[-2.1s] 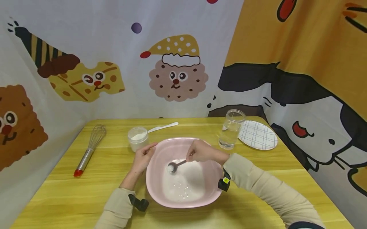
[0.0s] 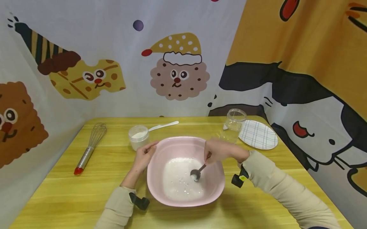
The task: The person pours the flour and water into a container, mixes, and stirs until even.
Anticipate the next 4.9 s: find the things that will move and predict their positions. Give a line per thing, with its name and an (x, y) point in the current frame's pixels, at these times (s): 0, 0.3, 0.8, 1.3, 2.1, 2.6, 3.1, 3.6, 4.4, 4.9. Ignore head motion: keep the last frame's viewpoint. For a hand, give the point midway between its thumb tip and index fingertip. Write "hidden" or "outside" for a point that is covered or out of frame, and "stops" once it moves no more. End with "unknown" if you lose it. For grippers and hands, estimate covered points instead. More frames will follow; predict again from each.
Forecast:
dark metal spoon: (200, 170) (176, 181) (199, 159) (181, 179) (192, 187) (195, 157) (195, 187) (189, 158) (177, 177) (207, 166)
right hand: (206, 165) (190, 174) (210, 157) (196, 170) (202, 175) (206, 156) (204, 176) (200, 158) (192, 172) (214, 163)

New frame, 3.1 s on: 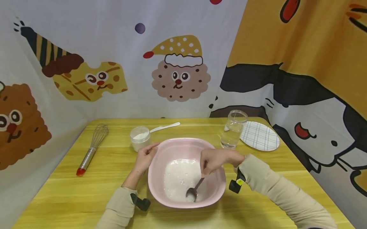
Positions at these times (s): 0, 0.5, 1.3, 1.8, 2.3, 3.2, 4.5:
dark metal spoon: (196, 188) (190, 158) (178, 177) (208, 167) (179, 186) (208, 167) (207, 178)
right hand: (205, 177) (201, 159) (193, 172) (215, 164) (194, 180) (217, 164) (215, 172)

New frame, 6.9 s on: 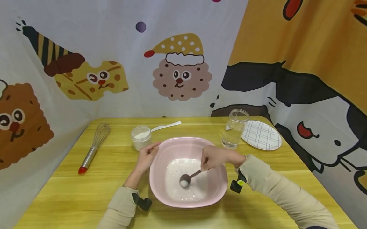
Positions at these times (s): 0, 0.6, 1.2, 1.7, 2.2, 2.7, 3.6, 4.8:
dark metal spoon: (190, 177) (190, 181) (194, 174) (184, 172) (193, 164) (196, 184) (177, 174) (183, 185)
right hand: (205, 171) (205, 173) (208, 170) (201, 170) (206, 163) (211, 174) (192, 172) (199, 178)

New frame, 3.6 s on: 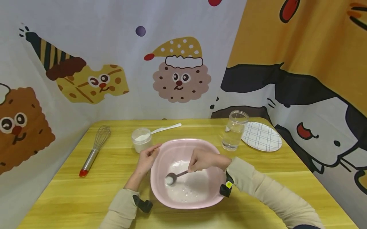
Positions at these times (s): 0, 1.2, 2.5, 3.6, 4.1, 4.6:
dark metal spoon: (177, 176) (184, 186) (199, 185) (205, 162) (177, 179) (206, 167)
right hand: (192, 173) (199, 179) (211, 176) (218, 159) (194, 175) (217, 163)

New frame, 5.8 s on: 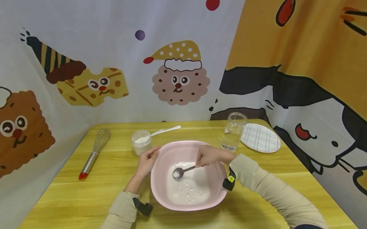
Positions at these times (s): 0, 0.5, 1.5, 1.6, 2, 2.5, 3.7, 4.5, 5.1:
dark metal spoon: (184, 170) (204, 186) (184, 172) (186, 175) (198, 165) (184, 182) (204, 161) (206, 176) (183, 186)
right hand: (200, 168) (215, 174) (196, 163) (198, 168) (206, 160) (198, 174) (214, 158) (215, 168) (199, 177)

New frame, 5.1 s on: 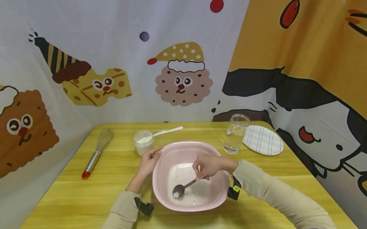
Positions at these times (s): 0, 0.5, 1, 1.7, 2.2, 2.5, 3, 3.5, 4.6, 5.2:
dark metal spoon: (185, 187) (203, 166) (187, 194) (184, 172) (196, 174) (183, 182) (198, 178) (195, 171) (200, 169) (194, 168)
right hand: (201, 178) (214, 164) (204, 184) (199, 171) (209, 171) (200, 176) (211, 173) (207, 170) (211, 169) (205, 172)

